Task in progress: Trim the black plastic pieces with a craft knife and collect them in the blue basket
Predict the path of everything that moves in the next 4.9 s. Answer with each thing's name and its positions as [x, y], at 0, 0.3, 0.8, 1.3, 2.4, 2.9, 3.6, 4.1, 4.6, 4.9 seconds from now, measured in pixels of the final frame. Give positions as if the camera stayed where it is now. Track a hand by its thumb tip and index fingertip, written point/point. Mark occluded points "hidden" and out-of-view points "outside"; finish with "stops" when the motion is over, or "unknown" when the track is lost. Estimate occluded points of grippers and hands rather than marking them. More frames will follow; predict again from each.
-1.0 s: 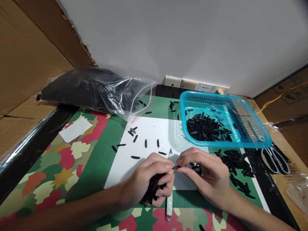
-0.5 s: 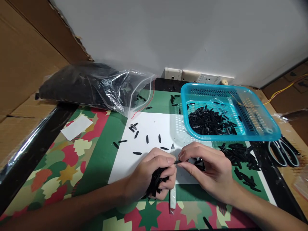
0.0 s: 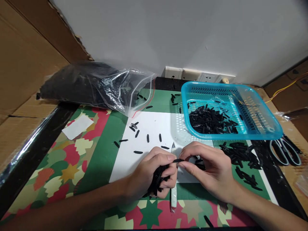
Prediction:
handful of black plastic pieces: [157, 180] [157, 180] [153, 173] [146, 164] [147, 167] [153, 164] [155, 169] [155, 167] [155, 164] [154, 163]
small black plastic piece: hidden hidden [138, 199] hidden [162, 153] [170, 147] [172, 145] stops
left hand: [176, 156]/[162, 176] [177, 159]/[162, 174] [171, 152]/[159, 167] [161, 140]/[151, 154] [165, 140]/[155, 155] [170, 138]/[158, 156] [171, 141]/[159, 161] [172, 141]/[160, 161] [171, 143]/[158, 158] [171, 143]/[159, 158]
right hand: [180, 165]/[182, 163] [181, 165]/[183, 161] [216, 143]/[215, 138] [145, 213]/[150, 205] [171, 154]/[166, 155] [175, 147]/[171, 149] [177, 147]/[172, 141] [177, 152]/[173, 151] [178, 150]/[175, 148] [179, 149]/[177, 148]

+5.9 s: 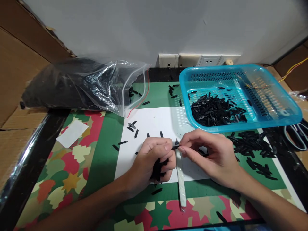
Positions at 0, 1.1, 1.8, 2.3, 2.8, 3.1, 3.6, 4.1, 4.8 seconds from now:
handful of black plastic pieces: [157, 169] [154, 166] [154, 166] [155, 167] [154, 167] [155, 165] [154, 167] [158, 177] [156, 173]
small black plastic piece: [157, 191] [157, 191] [157, 191] [157, 191] [157, 191] [157, 191] [177, 170] [177, 155] [175, 152]
left hand: [175, 145]/[161, 160] [170, 143]/[156, 161] [171, 142]/[157, 162] [172, 143]/[159, 163] [167, 140]/[158, 160] [166, 134]/[158, 158] [169, 132]/[159, 159] [179, 143]/[162, 171] [178, 140]/[160, 168]
right hand: [181, 149]/[182, 151] [183, 151]/[181, 151] [184, 149]/[180, 151] [186, 149]/[185, 155] [193, 168]/[181, 168] [163, 203]/[165, 203] [185, 167]/[183, 174] [183, 154]/[183, 160] [181, 154]/[181, 159]

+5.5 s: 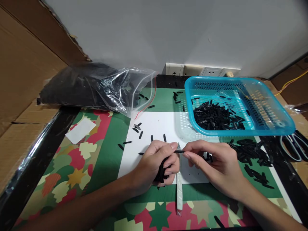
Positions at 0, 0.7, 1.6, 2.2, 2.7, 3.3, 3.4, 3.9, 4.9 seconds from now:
small black plastic piece: hidden hidden hidden [174, 164] [182, 153] stops
left hand: [179, 142]/[163, 167] [180, 142]/[164, 167] [180, 142]/[170, 165] [186, 144]/[172, 163] [180, 145]/[169, 167] [177, 146]/[168, 166] stops
right hand: [185, 155]/[184, 160] [186, 154]/[183, 158] [193, 158]/[185, 157] [186, 169]/[178, 168] [191, 156]/[186, 157] [187, 150]/[185, 156] stops

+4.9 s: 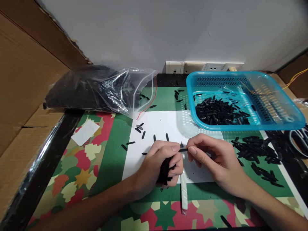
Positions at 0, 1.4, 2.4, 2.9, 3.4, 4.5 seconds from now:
handful of black plastic pieces: [165, 171] [166, 170] [165, 171] [168, 170] [173, 179] [165, 168]
left hand: [180, 147]/[170, 165] [180, 145]/[170, 165] [180, 147]/[172, 167] [178, 135]/[178, 157] [183, 142]/[179, 161] [183, 142]/[174, 162]
right hand: [189, 147]/[188, 157] [190, 146]/[191, 158] [230, 121]/[227, 112] [182, 164]/[173, 161] [182, 164]/[177, 169] [187, 145]/[186, 149]

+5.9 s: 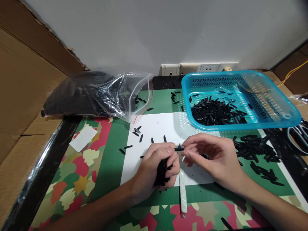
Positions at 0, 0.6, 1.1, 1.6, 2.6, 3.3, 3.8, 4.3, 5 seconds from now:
handful of black plastic pieces: [162, 173] [161, 173] [161, 173] [161, 175] [162, 184] [161, 188] [161, 188] [161, 186] [162, 201]
small black plastic piece: [179, 149] [179, 150] [179, 149] [179, 152] [181, 161] [181, 164] [182, 166] [184, 165] hidden
left hand: [177, 147]/[169, 164] [176, 149]/[168, 165] [176, 148]/[168, 165] [176, 150]/[167, 167] [179, 157]/[167, 177] [180, 159]/[166, 181] [180, 159]/[167, 181] [179, 159]/[166, 178] [189, 184]/[174, 191]
right hand: [183, 154]/[183, 149] [182, 154]/[183, 153] [183, 153]/[182, 153] [188, 158]/[184, 157] [188, 166]/[185, 168] [190, 170]/[183, 170] [192, 175]/[185, 176] [191, 175]/[187, 178] [187, 152]/[183, 149]

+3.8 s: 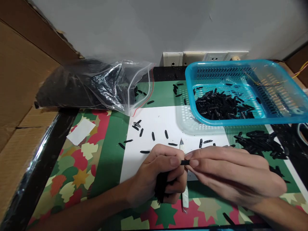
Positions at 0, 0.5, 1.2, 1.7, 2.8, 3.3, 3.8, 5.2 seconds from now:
white craft knife: [186, 192] [186, 192] [186, 192] [186, 192] [186, 192] [186, 192] [182, 184] hidden
handful of black plastic pieces: [162, 186] [162, 184] [163, 200] [166, 184] [161, 169] [161, 171] [160, 166] [162, 173]
small black plastic piece: hidden hidden hidden hidden [180, 150] [180, 150] [177, 142] [182, 150]
left hand: [183, 156]/[168, 177] [182, 156]/[167, 175] [193, 183]/[176, 188] [176, 183]/[180, 182] [174, 148]/[179, 158] [177, 145]/[171, 161] [173, 138]/[167, 155] [178, 144]/[170, 164]
right hand: [195, 172]/[189, 174] [194, 173]/[191, 176] [189, 147]/[185, 144] [190, 158]/[185, 158] [191, 155]/[186, 157] [190, 154]/[185, 154] [186, 168]/[177, 170] unknown

